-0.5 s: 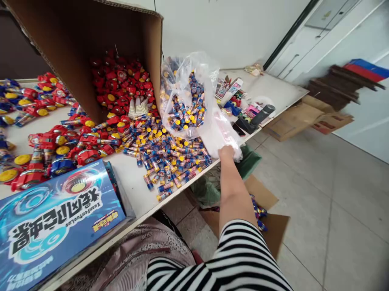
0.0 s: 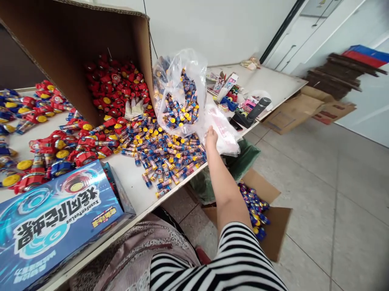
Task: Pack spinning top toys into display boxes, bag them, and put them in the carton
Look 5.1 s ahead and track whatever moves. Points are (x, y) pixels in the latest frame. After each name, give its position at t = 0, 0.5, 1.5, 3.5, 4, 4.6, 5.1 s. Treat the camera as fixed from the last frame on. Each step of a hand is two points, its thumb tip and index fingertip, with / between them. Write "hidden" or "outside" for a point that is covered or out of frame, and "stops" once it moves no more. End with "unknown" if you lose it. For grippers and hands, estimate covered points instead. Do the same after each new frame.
blue display box filled with spinning tops: (58, 224) (58, 224) (58, 224) (90, 197) (91, 199) stops
clear plastic packaging bag: (220, 129) (134, 151) (91, 168) (62, 144) (64, 142) (66, 140) (62, 140)
right hand: (214, 123)/(209, 132) (30, 252)/(71, 232) (76, 269)/(98, 249) unknown

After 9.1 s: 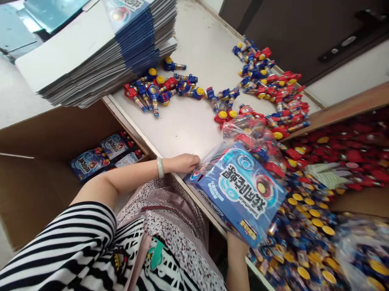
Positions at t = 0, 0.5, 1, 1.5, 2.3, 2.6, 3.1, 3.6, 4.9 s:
clear plastic packaging bag: (244, 158) (233, 181) (231, 185) (223, 184) (224, 189) (238, 193) (225, 198) (232, 219) (232, 224)
left hand: (195, 166)/(194, 168) (182, 178)/(181, 181) (183, 178)/(185, 180) (180, 180)/(180, 179) (182, 190)/(181, 191) (183, 181)/(177, 180) (162, 185)/(158, 180) (157, 189)/(159, 183) (168, 193)/(167, 192)
right hand: (227, 215)/(226, 216) (221, 230)/(218, 230) (231, 237)/(228, 231) (223, 230)/(217, 225) (214, 234)/(211, 230) (239, 247)/(232, 247) (220, 256)/(230, 248) outside (165, 186)/(165, 188)

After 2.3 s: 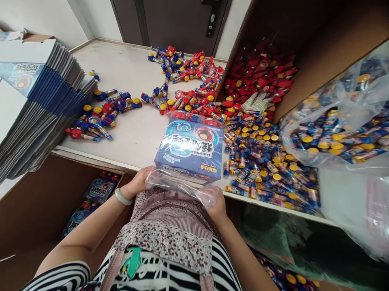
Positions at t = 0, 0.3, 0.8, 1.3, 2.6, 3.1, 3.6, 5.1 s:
clear plastic packaging bag: (190, 155) (194, 150) (191, 161) (189, 167) (181, 167) (185, 164) (185, 163) (191, 159)
left hand: (158, 177)/(159, 179) (150, 168)/(147, 171) (140, 185)/(135, 182) (127, 184)/(129, 181) (136, 181)/(137, 183) (125, 175)/(124, 178) (126, 177)/(126, 174) (132, 176)/(135, 176)
right hand: (204, 193)/(200, 192) (220, 187)/(218, 192) (215, 205)/(221, 195) (239, 207)/(245, 209) (130, 178)/(134, 180) unknown

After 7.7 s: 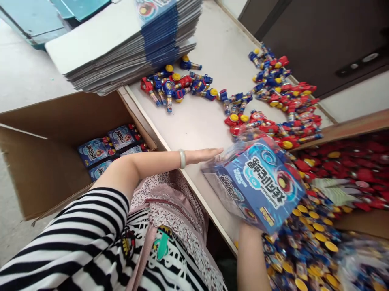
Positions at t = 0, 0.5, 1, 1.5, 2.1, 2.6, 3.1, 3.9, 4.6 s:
blue display box filled with spinning tops: (258, 182) (188, 169) hidden (97, 131) (118, 144) (129, 151) stops
clear plastic packaging bag: (257, 182) (192, 167) hidden (97, 129) (118, 143) (129, 151) stops
empty blue and white folding display box: (109, 24) (109, 24) (109, 24) (109, 24) (109, 24) (109, 24) outside hidden hidden

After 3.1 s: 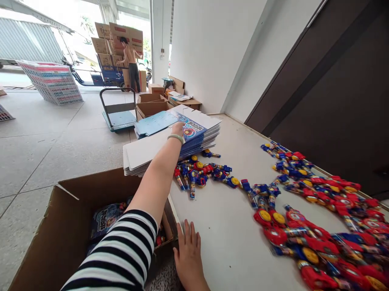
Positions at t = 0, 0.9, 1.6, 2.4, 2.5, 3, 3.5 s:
empty blue and white folding display box: (170, 131) (387, 233) hidden hidden hidden hidden hidden
left hand: (185, 117)/(185, 119) (279, 213)/(288, 172) unknown
right hand: (181, 246)/(176, 223) outside unknown

